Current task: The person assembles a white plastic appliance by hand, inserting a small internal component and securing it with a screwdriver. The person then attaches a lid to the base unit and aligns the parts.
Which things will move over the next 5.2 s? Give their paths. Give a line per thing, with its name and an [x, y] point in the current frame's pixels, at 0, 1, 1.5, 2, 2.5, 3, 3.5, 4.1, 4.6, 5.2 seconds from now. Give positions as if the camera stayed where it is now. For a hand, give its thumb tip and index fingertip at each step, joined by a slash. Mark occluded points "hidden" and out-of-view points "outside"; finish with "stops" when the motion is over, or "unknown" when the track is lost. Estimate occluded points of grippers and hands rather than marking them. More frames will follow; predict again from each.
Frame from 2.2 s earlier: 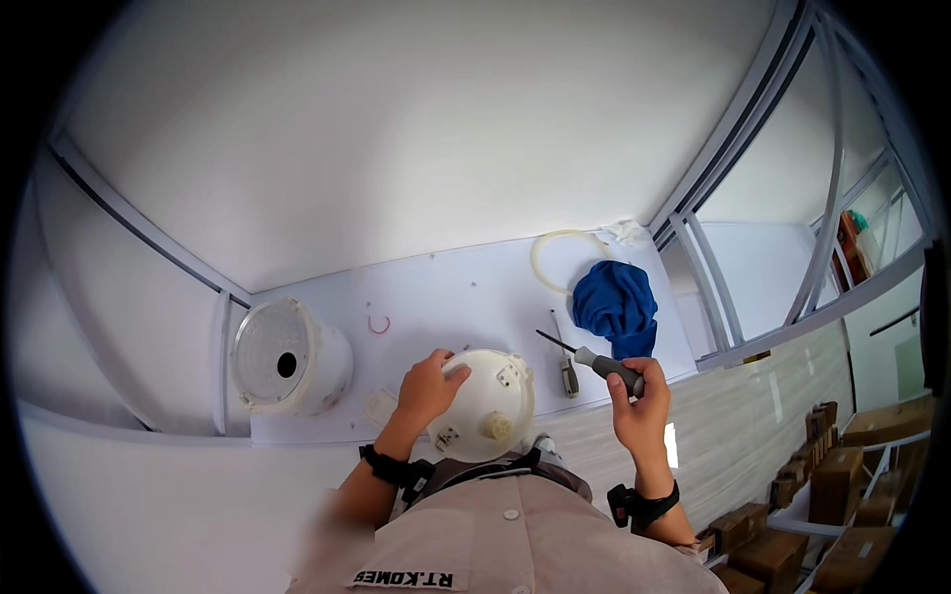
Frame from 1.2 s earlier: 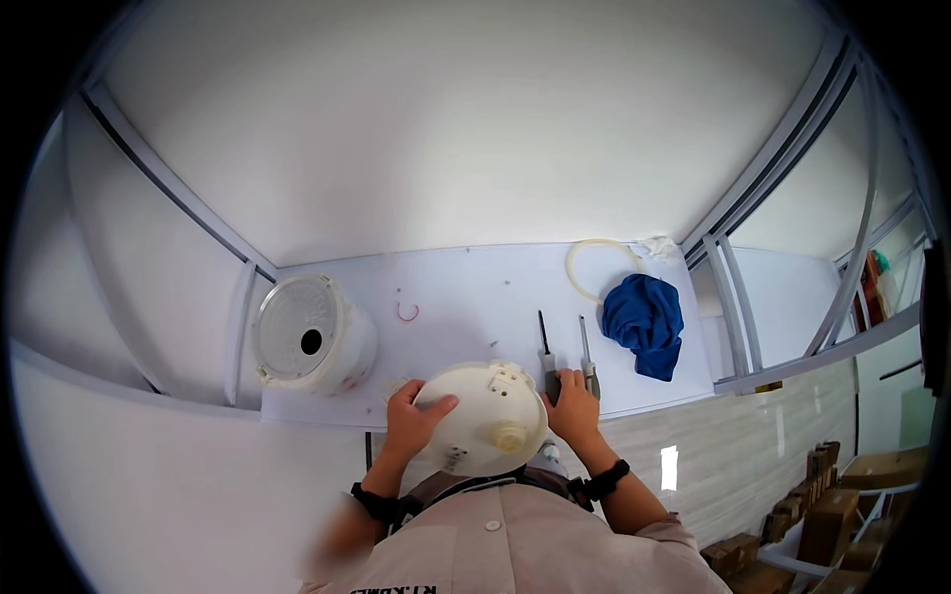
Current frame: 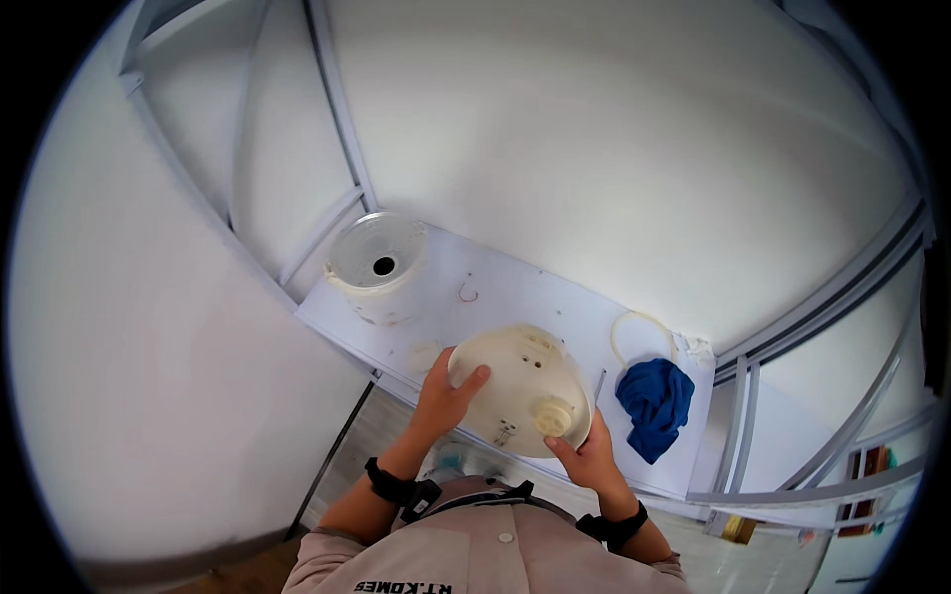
white cooker lid with handle: [520, 391] [465, 306] [496, 298] [506, 303] [515, 305] [503, 299] [443, 280] [452, 288] [448, 285] [456, 279]
white cooker base with metal top: [379, 266] [388, 266] [412, 272] [415, 272] [432, 274] [436, 278] [417, 283] [437, 301] stops
left hand: [486, 369]/[474, 352] [359, 292]/[344, 268] [392, 330]/[388, 314] [388, 294]/[365, 271] [400, 300]/[378, 289] [405, 295]/[388, 271] [408, 314]/[405, 295] [416, 281]/[410, 255] [418, 272]/[412, 247] [424, 266]/[418, 241]
right hand: [547, 439]/[562, 400] [459, 362]/[495, 339] [475, 353]/[518, 336] [487, 358]/[531, 341] [488, 366]/[536, 348] [482, 361]/[512, 336] [462, 342]/[451, 298] [431, 333]/[426, 295] [435, 347]/[498, 291] [440, 339]/[514, 289]

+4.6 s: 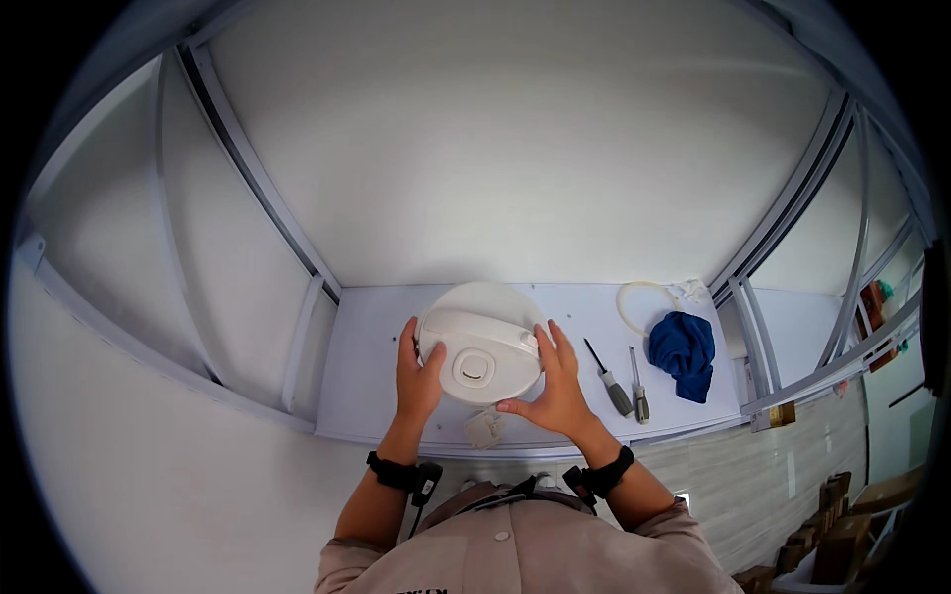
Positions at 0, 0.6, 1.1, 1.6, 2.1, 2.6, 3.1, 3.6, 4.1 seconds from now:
right hand: [500, 407]/[539, 329] [501, 397]/[546, 318] [504, 386]/[548, 317] [508, 385]/[547, 318] [518, 389]/[547, 320] [513, 397]/[540, 319] [517, 397]/[542, 322] stops

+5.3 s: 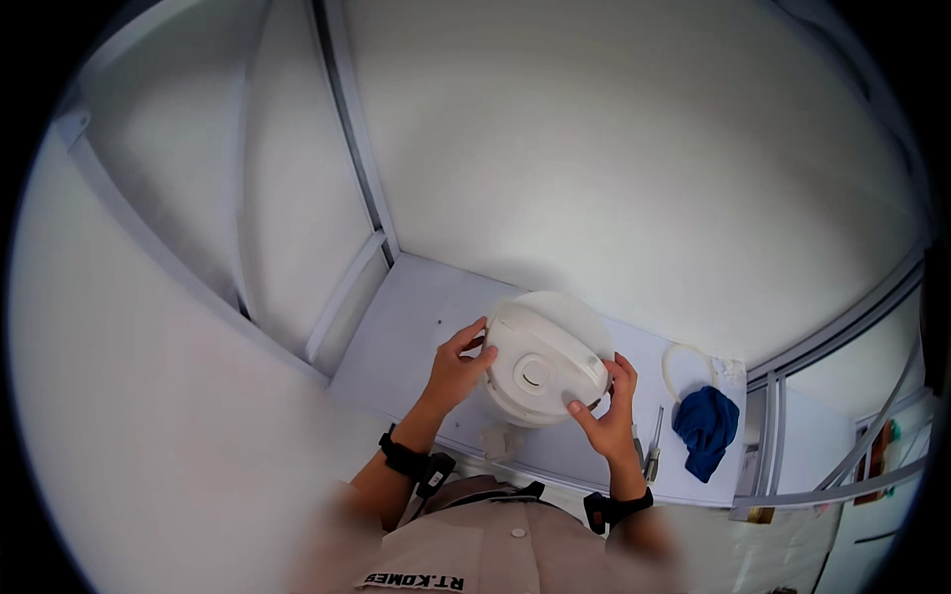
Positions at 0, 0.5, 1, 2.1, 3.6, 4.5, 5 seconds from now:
white cooker lid with handle: [547, 353] [564, 357] [609, 353] [631, 368] [609, 375] [577, 367] [568, 367]
white cooker base with metal top: [536, 377] [541, 380] [546, 375] [560, 374] [543, 375] [554, 389] [556, 396]
left hand: [495, 351]/[485, 322] [509, 392]/[488, 341] [522, 403]/[500, 348] [537, 408]/[506, 371] [526, 407]/[504, 343] [519, 384]/[503, 339] [525, 363]/[511, 328]
right hand: [571, 401]/[602, 360] [605, 368]/[619, 347] [642, 376]/[643, 352] [656, 395]/[649, 368] [649, 402]/[651, 375] [616, 379]/[626, 357] [611, 379]/[622, 353]

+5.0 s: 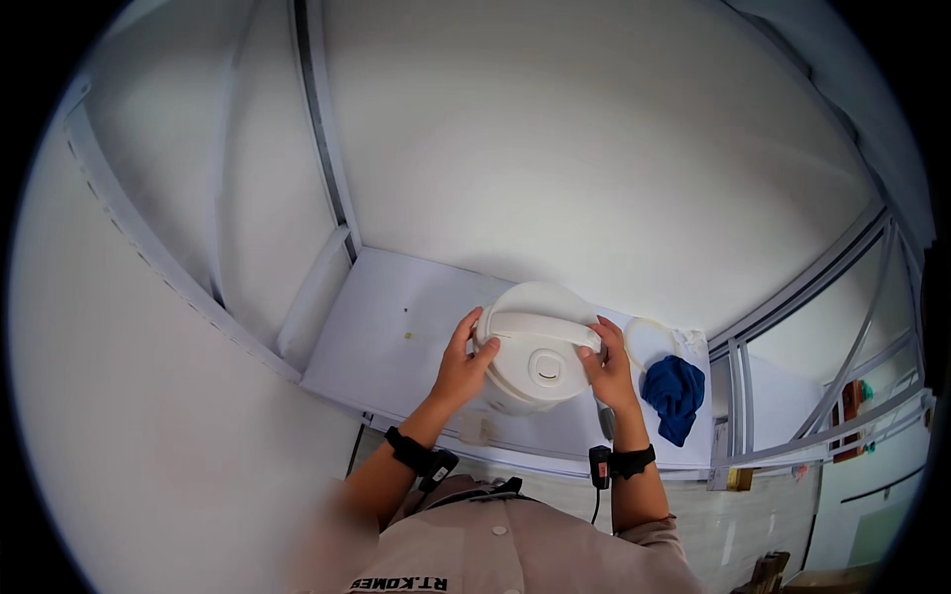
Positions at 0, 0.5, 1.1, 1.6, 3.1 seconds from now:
left hand: [497, 340]/[480, 310] [496, 339]/[477, 313] [487, 337]/[470, 315] [490, 336]/[469, 309] [486, 323]/[465, 281]
right hand: [580, 350]/[588, 325] [575, 347]/[585, 323] [565, 349]/[577, 325] [569, 352]/[581, 327] [572, 403]/[615, 317]

